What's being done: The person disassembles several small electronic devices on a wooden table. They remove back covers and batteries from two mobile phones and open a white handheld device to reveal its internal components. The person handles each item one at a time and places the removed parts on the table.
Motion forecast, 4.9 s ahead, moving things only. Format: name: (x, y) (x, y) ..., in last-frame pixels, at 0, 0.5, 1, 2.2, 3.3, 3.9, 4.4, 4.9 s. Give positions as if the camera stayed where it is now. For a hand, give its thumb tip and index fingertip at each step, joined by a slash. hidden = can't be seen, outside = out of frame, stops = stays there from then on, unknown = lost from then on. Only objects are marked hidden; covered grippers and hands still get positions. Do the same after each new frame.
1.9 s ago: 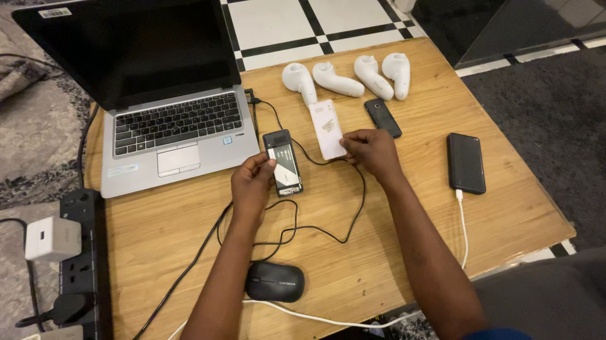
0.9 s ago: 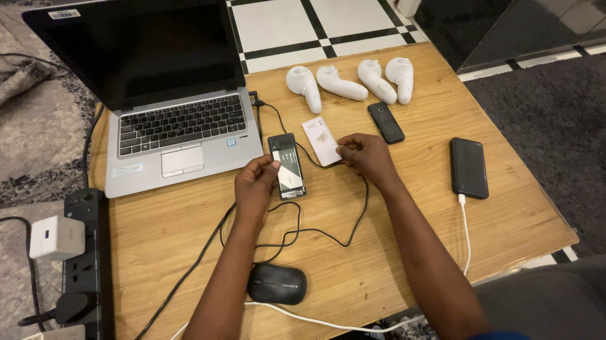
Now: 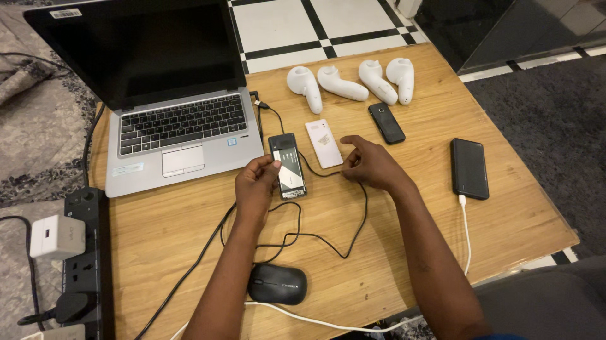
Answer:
pale pink phone back cover: (324, 144) (323, 144) (310, 138) stops
dark phone with open back: (288, 166) (289, 166) (290, 165) (295, 166) (294, 166) (302, 185) (283, 166) (275, 167)
white and dark green phone battery: (289, 169) (290, 168) (291, 167) (296, 169) (298, 167) (306, 182) (283, 164) (275, 165)
left hand: (278, 163)/(277, 158) (279, 163)/(279, 158) (279, 165)/(279, 157) (275, 163)/(280, 160) (251, 156)/(270, 157) (282, 173)/(302, 166) (262, 168)/(273, 148) (256, 169)/(267, 152)
right hand: (345, 173)/(343, 143) (333, 155)/(336, 147) (304, 174)/(300, 153) (309, 169)/(304, 163) (323, 152)/(316, 144) (319, 150)/(322, 145) (302, 173)/(307, 144) (291, 189)/(287, 152)

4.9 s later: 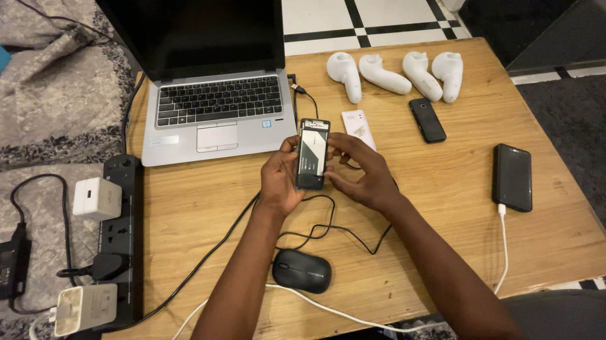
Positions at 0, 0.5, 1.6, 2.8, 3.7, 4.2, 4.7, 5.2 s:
white and dark green phone battery: (312, 152) (312, 153) (308, 150) (312, 152) (321, 146) (331, 142) (339, 143) (352, 140)
left hand: (292, 154)/(305, 137) (293, 154)/(309, 140) (289, 150)/(300, 137) (297, 145)/(311, 136) (298, 158)/(308, 136) (302, 160)/(307, 136) (311, 163)/(310, 135) (306, 166)/(317, 136)
right hand: (326, 177)/(328, 140) (320, 179)/(323, 153) (316, 175)/(327, 172) (323, 169)/(325, 157) (337, 166)/(332, 144) (350, 154)/(340, 135) (356, 142)/(349, 130) (364, 141)/(356, 123)

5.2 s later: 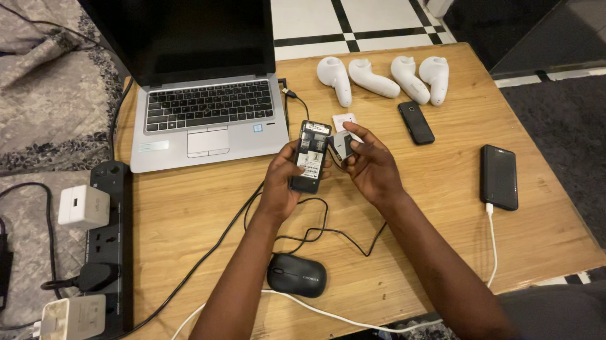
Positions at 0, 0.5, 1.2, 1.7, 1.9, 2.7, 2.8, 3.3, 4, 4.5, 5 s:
pale pink phone back cover: (343, 121) (343, 121) (343, 121) (343, 121) (343, 121) (343, 121) (343, 121) (343, 121) (343, 121) (343, 121) (363, 137)
dark phone with open back: (310, 157) (314, 157) (301, 146) (306, 145) (307, 148) (316, 153) (316, 153) (316, 156) (346, 135) (380, 122) (381, 130)
white and dark green phone battery: (344, 144) (363, 133) (339, 152) (323, 171) (321, 176) (321, 185) (321, 185) (329, 189) stops
left hand: (300, 170)/(310, 141) (311, 160)/(312, 144) (289, 155)/(286, 135) (291, 149)/(279, 137) (288, 146)/(287, 139) (296, 151)/(286, 139) (297, 150)/(287, 137) (295, 148)/(291, 134) (308, 149)/(305, 136) (342, 154)/(343, 143) (358, 167)/(358, 159)
right hand: (356, 145)/(347, 128) (376, 135)/(371, 116) (355, 149)/(353, 141) (339, 171)/(332, 161) (336, 177)/(336, 171) (336, 180)/(336, 180) (337, 180)/(337, 181) (349, 153)/(343, 163) (367, 143)/(361, 141) (396, 131)/(392, 133) (395, 135)/(389, 138)

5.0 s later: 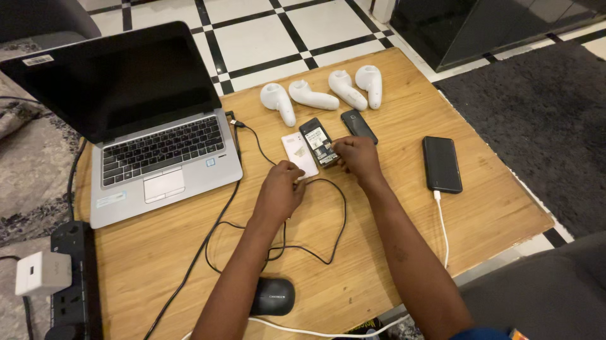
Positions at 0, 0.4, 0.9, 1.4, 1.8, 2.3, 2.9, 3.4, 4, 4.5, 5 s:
small black phone: (359, 126) (359, 126) (359, 126) (359, 126) (359, 126) (359, 126) (359, 126) (359, 126) (361, 130) (362, 134) (339, 133)
left hand: (304, 183)/(303, 175) (302, 182)/(299, 177) (302, 180)/(298, 177) (303, 178)/(298, 175) (303, 178)/(300, 175) (299, 159)/(297, 155) (288, 138)/(300, 125) (313, 129)/(323, 120) (313, 132)/(323, 126) (305, 130)/(316, 125) (264, 142)/(284, 131)
right hand: (335, 145)/(332, 149) (333, 147)/(332, 151) (334, 150)/(337, 150) (329, 152)/(332, 151) (330, 152)/(332, 152) (341, 139)/(338, 141) (381, 125)/(377, 124) (394, 124)/(389, 126) (359, 146)/(378, 131) (361, 150)/(384, 131) (343, 154)/(366, 129)

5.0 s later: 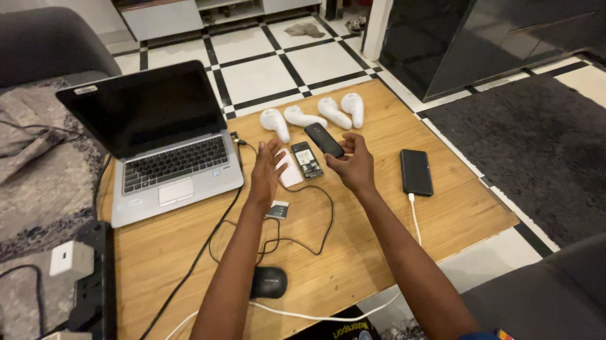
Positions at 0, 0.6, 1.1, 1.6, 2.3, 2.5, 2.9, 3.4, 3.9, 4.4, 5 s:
small black phone: (324, 141) (258, 152) (232, 181) (228, 188) (224, 189) (223, 189) (222, 189) (219, 186) (219, 187) (220, 188) (228, 189)
left hand: (259, 146)/(277, 140) (197, 171)/(220, 154) (208, 190)/(216, 174) (230, 200)/(221, 176) (226, 195)/(220, 181) (225, 195)/(220, 182) (223, 195)/(221, 179) (220, 194)/(222, 181) (219, 194)/(222, 182) (222, 195)/(220, 181) (233, 202)/(224, 182)
right hand: (326, 157)/(345, 136) (268, 172)/(281, 144) (249, 199)/(252, 171) (245, 202)/(245, 178) (247, 199)/(240, 189) (248, 198)/(240, 189) (246, 202)/(240, 192) (241, 204)/(237, 196) (240, 204)/(237, 195) (241, 204)/(238, 197) (240, 203)/(242, 199)

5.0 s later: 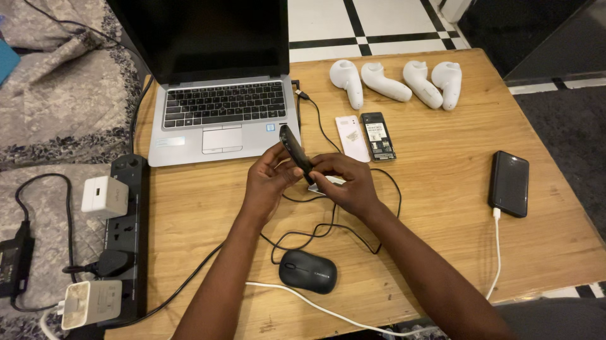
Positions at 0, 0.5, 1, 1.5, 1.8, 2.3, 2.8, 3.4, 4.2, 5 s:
small black phone: (296, 154) (300, 156) (302, 160) (306, 158) (302, 160) (297, 154) (298, 157) (293, 154) (294, 156) (309, 165)
left hand: (300, 171)/(291, 144) (304, 178)/(295, 145) (305, 183)/(299, 147) (306, 178)/(299, 147) (303, 171)/(299, 148) (282, 156)/(297, 147) (283, 159)/(297, 144) (290, 168)/(292, 137) (295, 174)/(291, 137) (310, 182)/(309, 156)
right hand: (312, 176)/(313, 172) (312, 177)/(315, 172) (311, 180)/(312, 167) (314, 176)/(314, 166) (313, 177)/(314, 165) (316, 181)/(311, 164) (309, 185)/(311, 166) (304, 189)/(305, 173) (307, 186)/(309, 174) (314, 175)/(319, 159)

